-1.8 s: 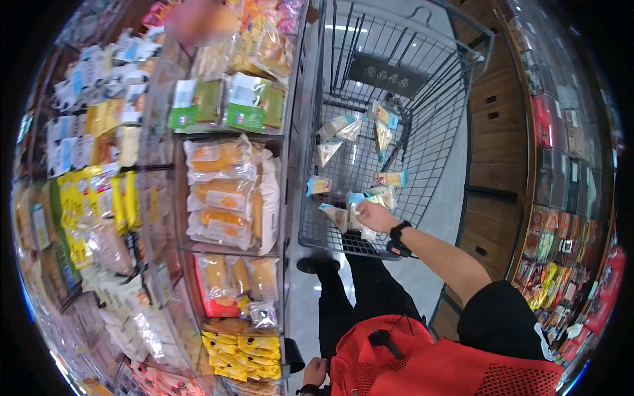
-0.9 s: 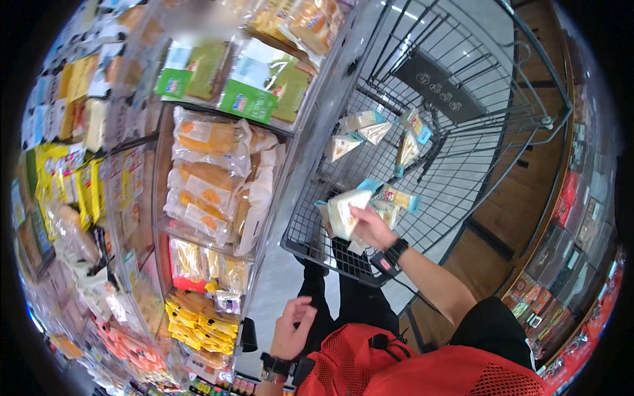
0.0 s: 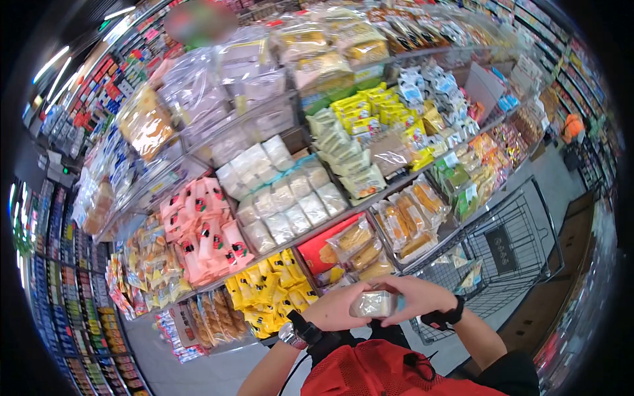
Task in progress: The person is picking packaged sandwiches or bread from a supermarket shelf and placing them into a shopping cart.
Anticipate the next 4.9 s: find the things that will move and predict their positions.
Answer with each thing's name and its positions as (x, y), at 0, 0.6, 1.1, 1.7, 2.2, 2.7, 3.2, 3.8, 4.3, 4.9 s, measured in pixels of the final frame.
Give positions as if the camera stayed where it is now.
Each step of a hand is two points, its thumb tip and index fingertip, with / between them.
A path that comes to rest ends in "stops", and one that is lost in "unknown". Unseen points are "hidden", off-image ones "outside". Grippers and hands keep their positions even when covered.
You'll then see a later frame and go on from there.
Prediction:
triangular sandwich pack with blue top: (374, 304) (281, 170) (278, 141) (278, 146) (276, 149) (273, 145) (276, 148) (279, 144) stops
left hand: (368, 318)/(371, 289) (299, 342)/(298, 325) (300, 342)/(298, 331) (294, 340)/(292, 328) (291, 339)/(288, 328) (289, 340)/(286, 328) stops
right hand: (392, 323)/(373, 282) (276, 197)/(291, 171) (265, 151)/(285, 134) (270, 156)/(277, 136) (266, 166)/(269, 141) (261, 172)/(251, 152) (258, 159)/(258, 154) (258, 149)/(258, 143) (258, 152)/(257, 147) (256, 153)/(256, 149)

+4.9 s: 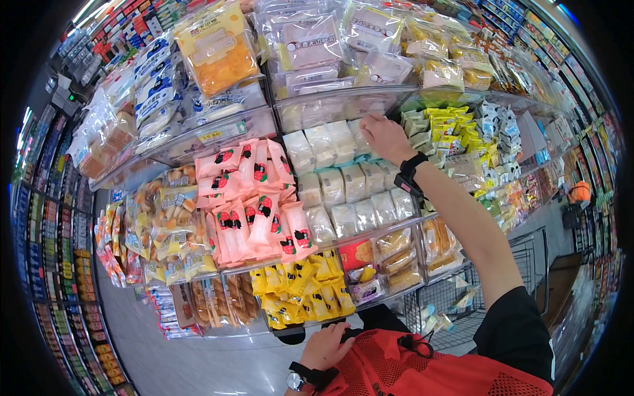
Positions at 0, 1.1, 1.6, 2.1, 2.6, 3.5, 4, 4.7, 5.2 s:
triangular sandwich pack with blue top: hidden (430, 303) (430, 303) (432, 301) (457, 308) (406, 285) (360, 248) (344, 206) (363, 218)
left hand: (353, 338)/(346, 325) (396, 336)/(395, 325) (419, 333)/(414, 328) (435, 331)/(428, 328) (448, 330)/(440, 327) (414, 322)/(405, 279) (368, 260)/(359, 246) (349, 232)/(330, 212) (367, 241)/(328, 210)
right hand: (364, 128)/(364, 124) (428, 279)/(430, 279) (449, 300)/(453, 299) (442, 297)/(442, 296) (461, 307)/(461, 306) (416, 259)/(409, 255) (381, 259)/(378, 231) (360, 232)/(347, 194) (380, 214)/(368, 196)

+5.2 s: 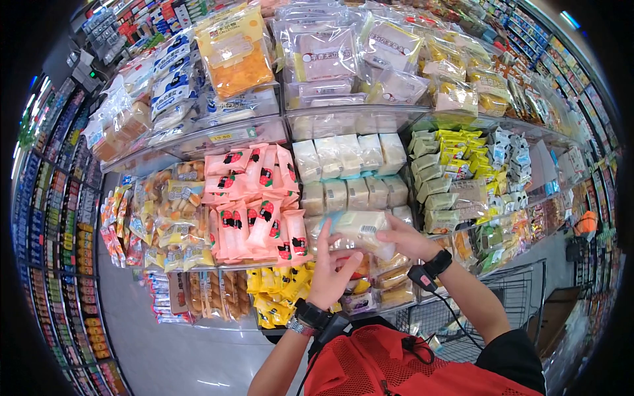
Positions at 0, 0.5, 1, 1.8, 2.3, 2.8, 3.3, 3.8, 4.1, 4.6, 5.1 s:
triangular sandwich pack with blue top: (359, 231) (361, 233) (332, 218) (316, 209) (316, 208) (313, 206) (313, 207) (311, 209) (314, 203) stops
left hand: (358, 254)/(324, 220) (368, 252)/(348, 227) (353, 244)/(320, 223) (360, 307)/(347, 284) (318, 259)/(318, 240) (295, 242)/(290, 229) (311, 249)/(301, 222) (307, 252)/(299, 224) stops
right hand: (374, 230)/(366, 210) (389, 205)/(374, 194) (327, 209)/(342, 186) (310, 204)/(323, 195) (314, 211)/(318, 191) (317, 207)/(324, 188) (317, 214)/(326, 191) (311, 208)/(303, 177) (315, 200)/(311, 173) (309, 215)/(308, 175) (323, 223)/(309, 180)

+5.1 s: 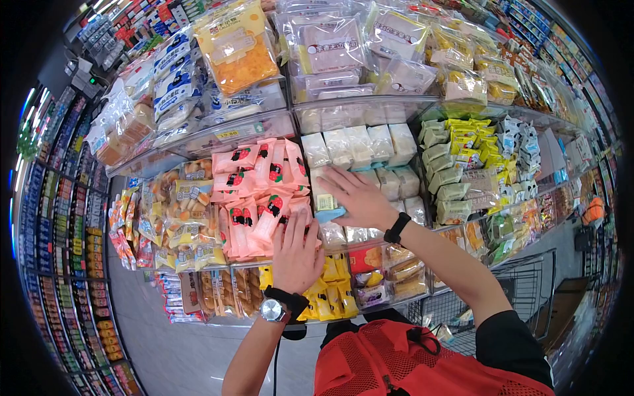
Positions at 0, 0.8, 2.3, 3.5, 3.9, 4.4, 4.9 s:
triangular sandwich pack with blue top: hidden hidden (433, 307) (398, 287) (393, 270) (366, 182) (351, 179)
left hand: (321, 249)/(313, 218) (347, 255)/(350, 228) (390, 355)/(383, 352) (388, 314)/(384, 278) (377, 287)/(380, 253) (349, 320)/(342, 294) (332, 325)/(329, 300)
right hand: (336, 218)/(320, 174) (405, 270)/(410, 254) (435, 305)/(439, 304) (425, 299)/(403, 269) (413, 297)/(395, 258) (355, 197)/(371, 171) (341, 176)/(352, 166)

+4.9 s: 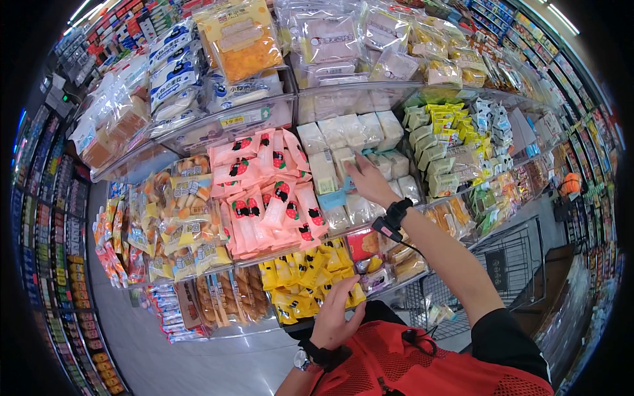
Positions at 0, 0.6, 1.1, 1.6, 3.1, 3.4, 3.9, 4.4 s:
triangular sandwich pack with blue top: hidden hidden hidden (462, 290) (478, 257) (446, 225) (374, 166) (365, 156)
left hand: (362, 302)/(356, 276) (354, 303)/(350, 278) (389, 316)/(387, 313) (413, 320)/(409, 321) (453, 283)/(451, 257) (429, 274)/(418, 236) (360, 292)/(353, 270) (361, 289)/(356, 268)
right hand: (346, 159)/(352, 151) (337, 165)/(347, 140) (441, 235)/(441, 238) (454, 298)/(457, 296) (470, 275)/(474, 244) (420, 241)/(435, 206) (368, 151)/(375, 157) (363, 149)/(367, 139)

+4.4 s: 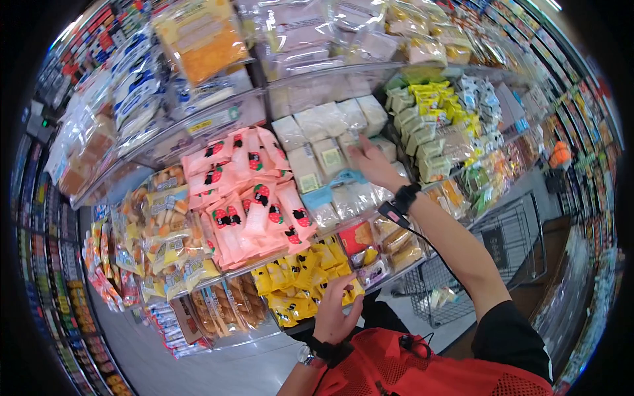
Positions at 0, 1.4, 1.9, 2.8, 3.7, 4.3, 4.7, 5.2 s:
triangular sandwich pack with blue top: (354, 151) hidden hidden hidden (370, 153) stops
triangular sandwich pack with blue top: hidden (445, 282) (473, 274) (465, 249) (452, 222) (424, 149) (416, 132) (411, 144)
triangular sandwich pack with blue top: (424, 298) (424, 298) (431, 295) (444, 288) (453, 209) (430, 151) (447, 171) (466, 185)
left hand: (361, 296)/(354, 274) (440, 303)/(437, 303) (473, 273)/(466, 265) (478, 250)/(462, 243) (444, 247)/(437, 208) (437, 158)/(413, 121) (431, 147)/(407, 117) (424, 141)/(399, 119)
right hand: (351, 144)/(354, 132) (440, 282)/(449, 286) (476, 272)/(471, 268) (455, 282)/(451, 274) (465, 228)/(441, 214) (446, 170)/(430, 151) (464, 174)/(448, 163) (484, 196)/(473, 173)

